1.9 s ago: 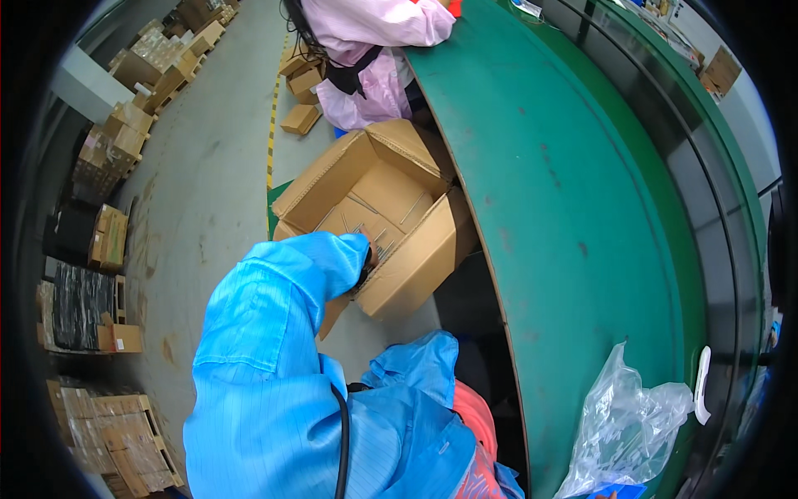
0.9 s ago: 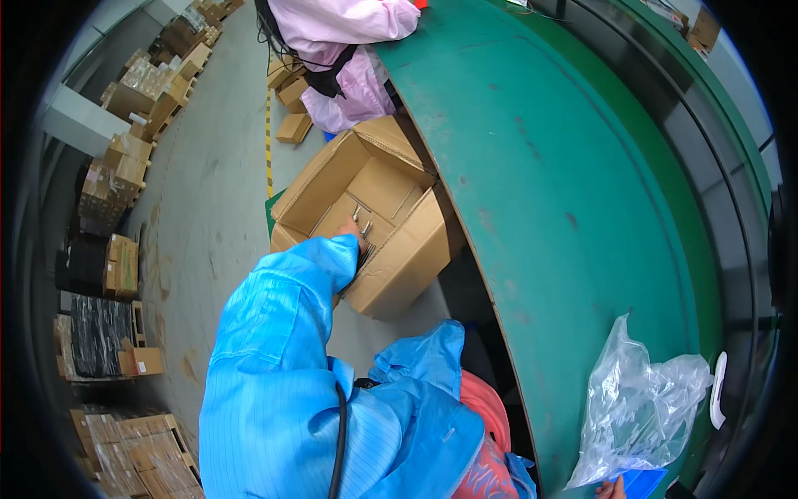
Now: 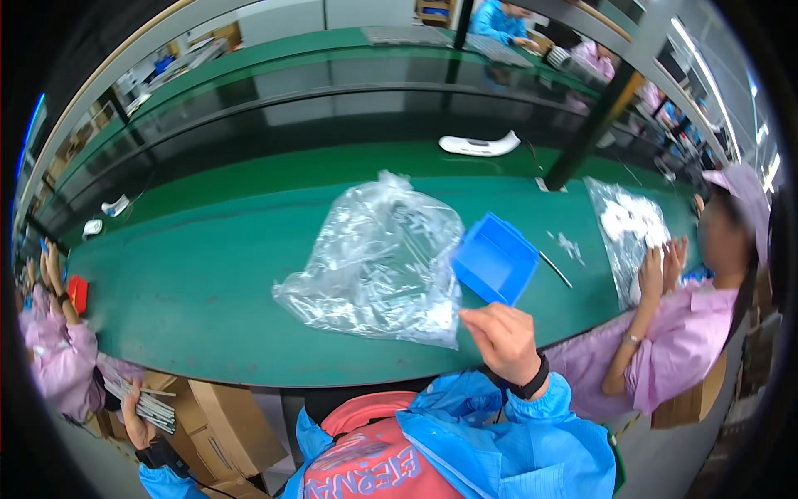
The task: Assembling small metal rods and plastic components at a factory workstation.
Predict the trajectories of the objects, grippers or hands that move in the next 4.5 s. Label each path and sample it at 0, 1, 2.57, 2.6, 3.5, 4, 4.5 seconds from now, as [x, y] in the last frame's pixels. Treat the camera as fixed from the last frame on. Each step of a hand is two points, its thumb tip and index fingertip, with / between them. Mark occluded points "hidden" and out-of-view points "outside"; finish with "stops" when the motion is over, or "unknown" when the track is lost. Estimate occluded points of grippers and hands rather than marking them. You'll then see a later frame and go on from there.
bunch of metal rods: [145, 404] [502, 278] [492, 266] stops
thin metal rod: hidden hidden [358, 335] [359, 336] [405, 331] stops
left hand: [131, 391]/[129, 375] [495, 287]/[513, 273] [353, 346]/[361, 340] [354, 345]/[362, 340] [396, 339]/[411, 337] [399, 343]/[415, 342] unknown
right hand: [471, 324]/[469, 314] [524, 298]/[536, 273] [413, 301]/[406, 294] [414, 303]/[406, 297] [429, 311]/[426, 296] [432, 316]/[427, 299] [433, 317]/[428, 302]

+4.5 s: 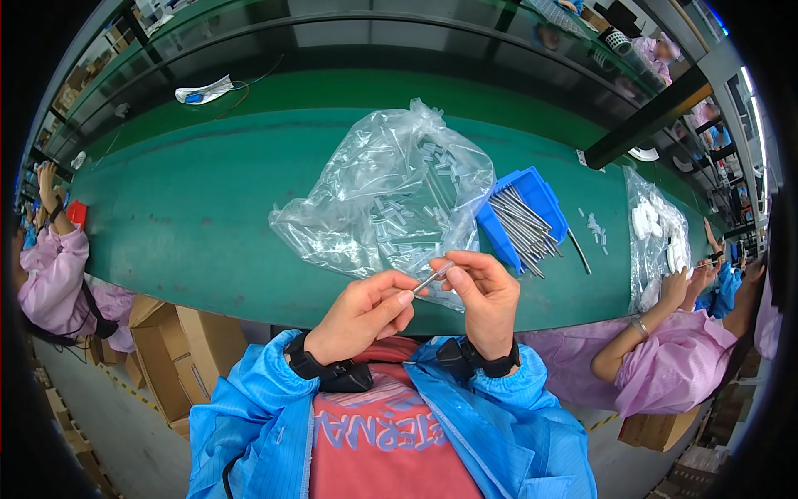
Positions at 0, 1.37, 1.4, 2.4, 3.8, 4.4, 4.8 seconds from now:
thin metal rod: [420, 287] [422, 293] [423, 293] [427, 291] [426, 285] [416, 289] [432, 299]
right hand: [452, 272]/[449, 253] [454, 276]/[451, 258] [454, 276]/[451, 258] [452, 279]/[454, 260] [447, 278]/[450, 261] [433, 275]/[424, 263] [472, 284]/[441, 280]

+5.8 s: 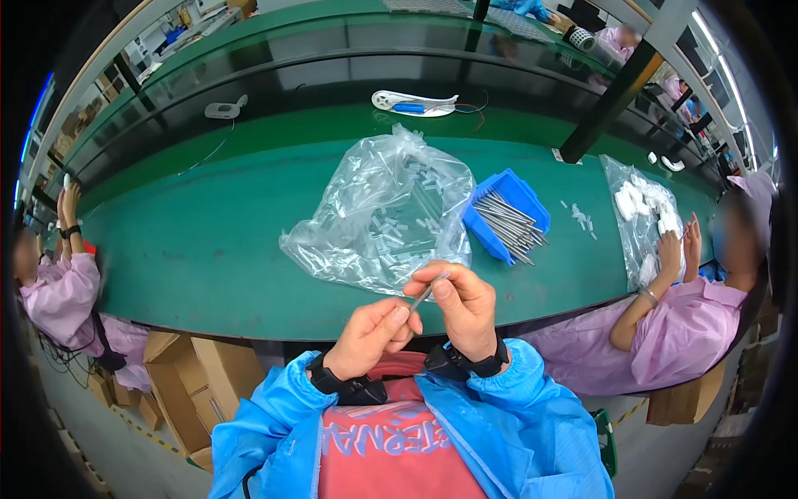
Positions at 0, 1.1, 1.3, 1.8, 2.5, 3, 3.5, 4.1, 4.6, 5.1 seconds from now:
thin metal rod: [418, 302] [392, 294] [393, 295] [395, 277] [398, 254] [390, 293] [365, 283] [392, 290] [398, 281] [387, 286]
small clear plastic sleeve: [440, 278] hidden hidden hidden hidden hidden [372, 264] [393, 260] [410, 257] [396, 256]
left hand: [401, 309]/[416, 329] [393, 303]/[403, 326] [390, 302]/[400, 327] [389, 291]/[394, 317] [389, 263]/[396, 289] [392, 302]/[399, 325] [355, 292]/[363, 323] [391, 302]/[403, 275] [384, 288]/[394, 312] [377, 284]/[376, 315]
right hand: [436, 286]/[417, 272] [414, 268]/[396, 292] [407, 266]/[393, 292] [417, 258]/[383, 266] [415, 224]/[385, 234] [393, 258]/[390, 285] [377, 273]/[359, 259] [407, 266]/[393, 281] [404, 261]/[390, 274] [395, 258]/[385, 277]

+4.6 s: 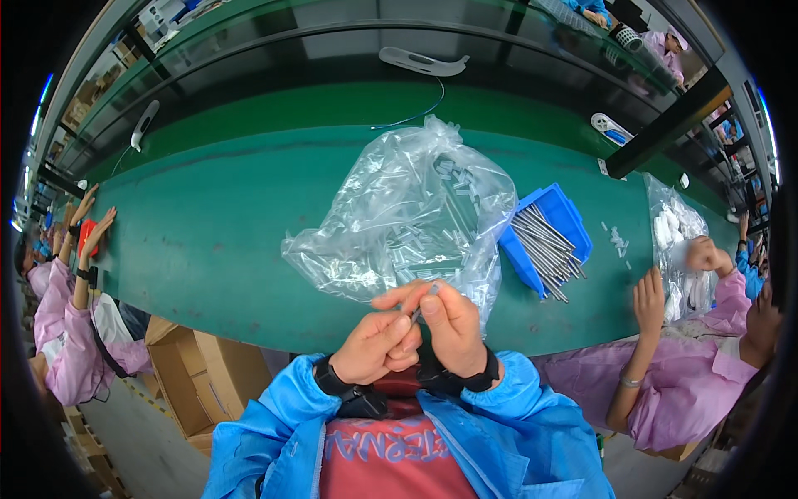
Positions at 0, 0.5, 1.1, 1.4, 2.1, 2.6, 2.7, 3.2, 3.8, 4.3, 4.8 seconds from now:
thin metal rod: [415, 314] [403, 320] [391, 324] [390, 326] [381, 313] [376, 307] [371, 317] [378, 310] [391, 312] [371, 311] [354, 296]
small clear plastic sleeve: [433, 289] [417, 288] hidden hidden [386, 301] [380, 284] [381, 286] [388, 295] [395, 305] hidden hidden
left hand: [399, 319]/[408, 346] [391, 314]/[386, 348] [382, 317]/[377, 347] [380, 309]/[387, 327] [367, 310]/[370, 343] [370, 306]/[382, 333] [367, 304]/[384, 322] [377, 313]/[383, 332] [386, 317]/[390, 337] [370, 315]/[390, 324] [351, 297]/[367, 293]
right hand: [425, 296]/[407, 307] [415, 293]/[401, 311] [412, 287]/[391, 311] [394, 299]/[376, 316] [392, 285]/[374, 292] [378, 294]/[360, 290] [390, 285]/[379, 263] [380, 301]/[384, 289] [396, 290]/[400, 277] [434, 243]/[433, 233] [442, 238]/[437, 235]

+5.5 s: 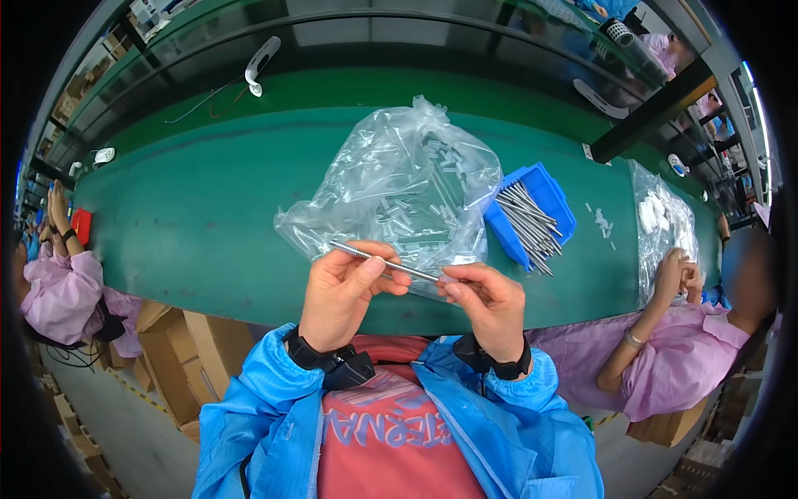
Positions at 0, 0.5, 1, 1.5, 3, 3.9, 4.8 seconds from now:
thin metal rod: [387, 263] [393, 266] [392, 270] [394, 276] [437, 291] [599, 248] hidden
left hand: [374, 260]/[389, 251] [380, 264]/[395, 254] [379, 266]/[393, 259] [388, 275]/[400, 267] [414, 288]/[425, 283] [393, 231]/[402, 218] [404, 246]/[412, 234]

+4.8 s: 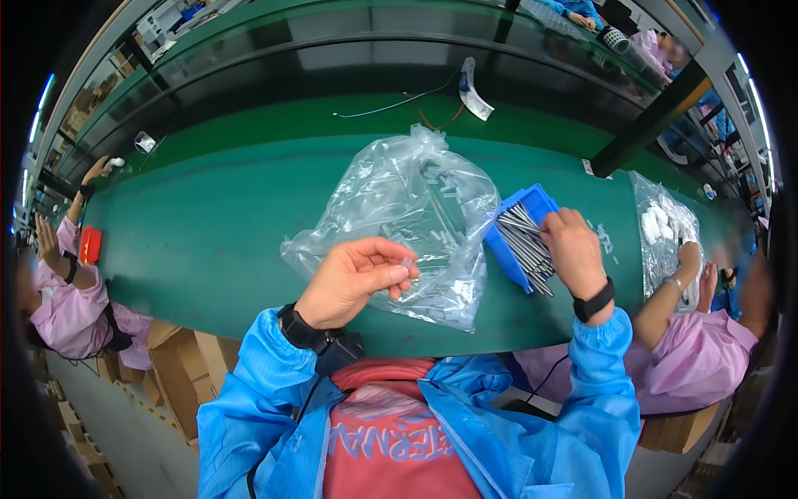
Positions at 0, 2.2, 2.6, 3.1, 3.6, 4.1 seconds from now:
thin metal rod: hidden [461, 315] [441, 316] [427, 314] stops
small clear plastic sleeve: [410, 267] [404, 309] [403, 301] [398, 290] stops
left hand: [401, 272]/[409, 260] [414, 322]/[420, 309] [407, 313]/[415, 297] [399, 303]/[403, 271] [394, 296]/[402, 266] [399, 295]/[407, 266]
right hand: [549, 234]/[551, 231] [450, 320]/[459, 307] [452, 326]/[446, 315] [437, 325]/[431, 318] [431, 326]/[428, 319] [428, 324]/[427, 316]

